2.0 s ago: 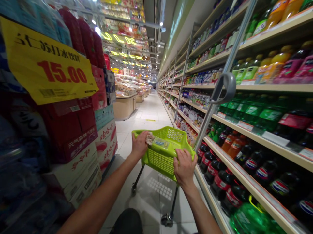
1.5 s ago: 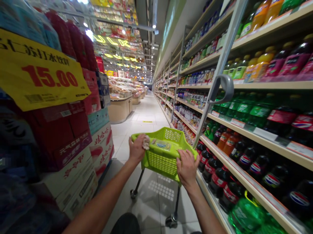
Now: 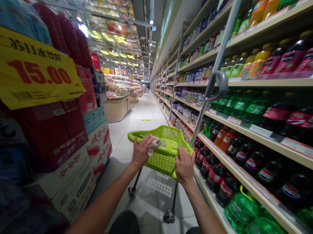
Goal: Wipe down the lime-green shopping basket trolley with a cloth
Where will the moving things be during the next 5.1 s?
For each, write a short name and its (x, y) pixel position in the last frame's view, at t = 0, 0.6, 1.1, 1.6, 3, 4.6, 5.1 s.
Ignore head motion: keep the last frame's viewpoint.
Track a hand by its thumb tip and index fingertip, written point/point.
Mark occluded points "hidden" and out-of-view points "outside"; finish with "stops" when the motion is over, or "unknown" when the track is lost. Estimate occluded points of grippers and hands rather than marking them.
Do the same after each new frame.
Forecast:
lime-green shopping trolley: (161, 152) (161, 152) (162, 152) (161, 151) (166, 153) (172, 152) (174, 153)
crumpled whitish cloth: (154, 144) (143, 143) (144, 142) (147, 137) (174, 148) (164, 137) (168, 140)
left hand: (153, 147)/(155, 140) (140, 145)/(143, 136) (143, 150)/(144, 135) (147, 141)/(148, 135) (171, 150)/(173, 144) (165, 140)/(167, 136) (166, 145)/(169, 140)
right hand: (177, 157)/(178, 147) (178, 157)/(178, 147) (178, 156)/(178, 147) (178, 156)/(178, 147) (180, 158)/(186, 146) (187, 154)/(193, 142) (189, 156)/(188, 148)

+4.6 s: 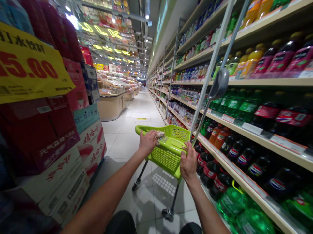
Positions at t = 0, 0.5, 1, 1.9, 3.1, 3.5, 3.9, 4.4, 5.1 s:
lime-green shopping trolley: (167, 151) (169, 151) (168, 152) (168, 156) (160, 151) (161, 151) (156, 151) (155, 153) (160, 157)
crumpled whitish cloth: (159, 136) (164, 139) (160, 139) (153, 139) (151, 148) (156, 149) (175, 157) (181, 160) (157, 154)
left hand: (160, 139)/(163, 135) (162, 144)/(165, 138) (157, 145)/(161, 140) (150, 139)/(152, 138) (149, 151)/(152, 146) (152, 152)/(156, 147) (173, 161)/(176, 156) (174, 164)/(178, 157) (159, 158)/(162, 153)
right hand: (183, 152)/(189, 140) (185, 155)/(184, 146) (186, 149)/(185, 142) (171, 157)/(172, 146) (175, 150)/(174, 144) (177, 155)/(175, 148) (189, 152)/(184, 148) (185, 161)/(182, 157) (196, 163)/(193, 160)

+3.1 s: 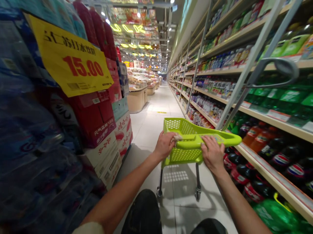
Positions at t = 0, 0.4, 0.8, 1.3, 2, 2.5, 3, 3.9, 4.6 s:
lime-green shopping trolley: (186, 143) (187, 142) (182, 142) (180, 144) (184, 149) (195, 154) (197, 159) (195, 158) (189, 152)
crumpled whitish cloth: (177, 138) (181, 140) (203, 150) (208, 155) (181, 146) (184, 150) (151, 145) (168, 153) (276, 163)
left hand: (175, 141)/(178, 136) (178, 142)/(181, 139) (200, 154)/(204, 150) (200, 157)/(205, 151) (182, 150)/(186, 145) (181, 152)/(184, 148) (150, 147)/(152, 145) (165, 155)/(166, 151) (173, 155)/(173, 145)
right hand: (202, 144)/(200, 138) (205, 148)/(202, 142) (220, 148)/(212, 142) (215, 156)/(211, 152) (228, 160)/(224, 157) (212, 163)/(210, 157) (229, 171)/(225, 162) (199, 171)/(198, 159) (267, 167)/(270, 154)

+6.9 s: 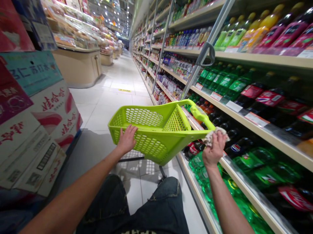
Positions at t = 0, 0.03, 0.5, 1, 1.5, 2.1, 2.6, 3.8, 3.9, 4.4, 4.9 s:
lime-green shopping trolley: (153, 131) (152, 131) (153, 131) (152, 131) (153, 132) (155, 133) (160, 133) (163, 135) (161, 133) (160, 134) (159, 133)
crumpled whitish cloth: (215, 135) (219, 134) (200, 136) (175, 150) (168, 137) (163, 149) (153, 143) (130, 147) (131, 136) (139, 147) (150, 147)
left hand: (133, 139)/(137, 129) (133, 139)/(137, 129) (132, 139)/(137, 129) (132, 139)/(137, 130) (132, 140)/(137, 130) (132, 143)/(138, 131) (130, 144)/(136, 131) (109, 139)/(118, 128) (113, 138)/(121, 128) (121, 138)/(128, 129) (128, 139)/(135, 129)
right hand: (206, 144)/(208, 134) (210, 142)/(213, 131) (196, 145)/(195, 135) (176, 156)/(170, 149) (165, 146)/(159, 140) (159, 155)/(152, 150) (149, 151)/(143, 147) (123, 154)/(119, 152) (127, 147)/(122, 143) (137, 154)/(132, 151) (150, 154)/(143, 150)

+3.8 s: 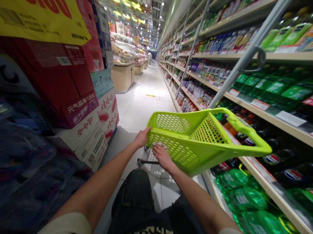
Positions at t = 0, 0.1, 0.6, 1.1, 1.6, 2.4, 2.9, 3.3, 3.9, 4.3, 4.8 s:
lime-green shopping trolley: (193, 140) (192, 138) (190, 139) (189, 137) (187, 137) (184, 135) stops
crumpled whitish cloth: (160, 146) (163, 136) (169, 147) (179, 149) (186, 149) (206, 144) (230, 140) (253, 144) (254, 140) (208, 150) (198, 151)
left hand: (145, 136)/(151, 128) (148, 136)/(154, 128) (155, 137)/(160, 130) (160, 139)/(166, 130) (166, 141)/(173, 132) (180, 147)/(188, 135) (185, 149)/(192, 136) (184, 145)/(188, 132) (181, 145)/(185, 131) (178, 146)/(184, 132) (168, 143)/(174, 131)
right hand: (154, 151)/(151, 148) (159, 146)/(155, 141) (167, 154)/(162, 150) (178, 156)/(172, 151) (185, 156)/(179, 150) (203, 153)/(197, 146) (222, 147)/(220, 138) (239, 152)/(239, 141) (239, 148)/(240, 137) (208, 159)/(202, 150) (196, 157)/(190, 150)

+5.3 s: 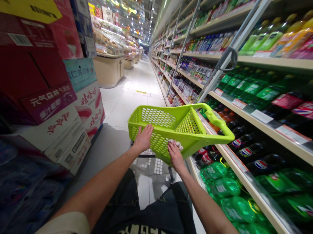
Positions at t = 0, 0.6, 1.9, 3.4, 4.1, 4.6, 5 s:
lime-green shopping trolley: (170, 131) (173, 133) (177, 134) (173, 131) stops
crumpled whitish cloth: (175, 144) (164, 148) (143, 130) (171, 131) (189, 136) (210, 129) (207, 131)
left hand: (149, 141)/(153, 128) (143, 140)/(147, 127) (129, 136)/(135, 122) (151, 138)/(156, 128) (149, 140)/(154, 128) stops
right hand: (171, 150)/(166, 144) (161, 152)/(155, 148) (138, 141)/(134, 136) (171, 133)/(167, 130) (188, 138)/(186, 130) (210, 129)/(210, 124) (208, 134)/(206, 127)

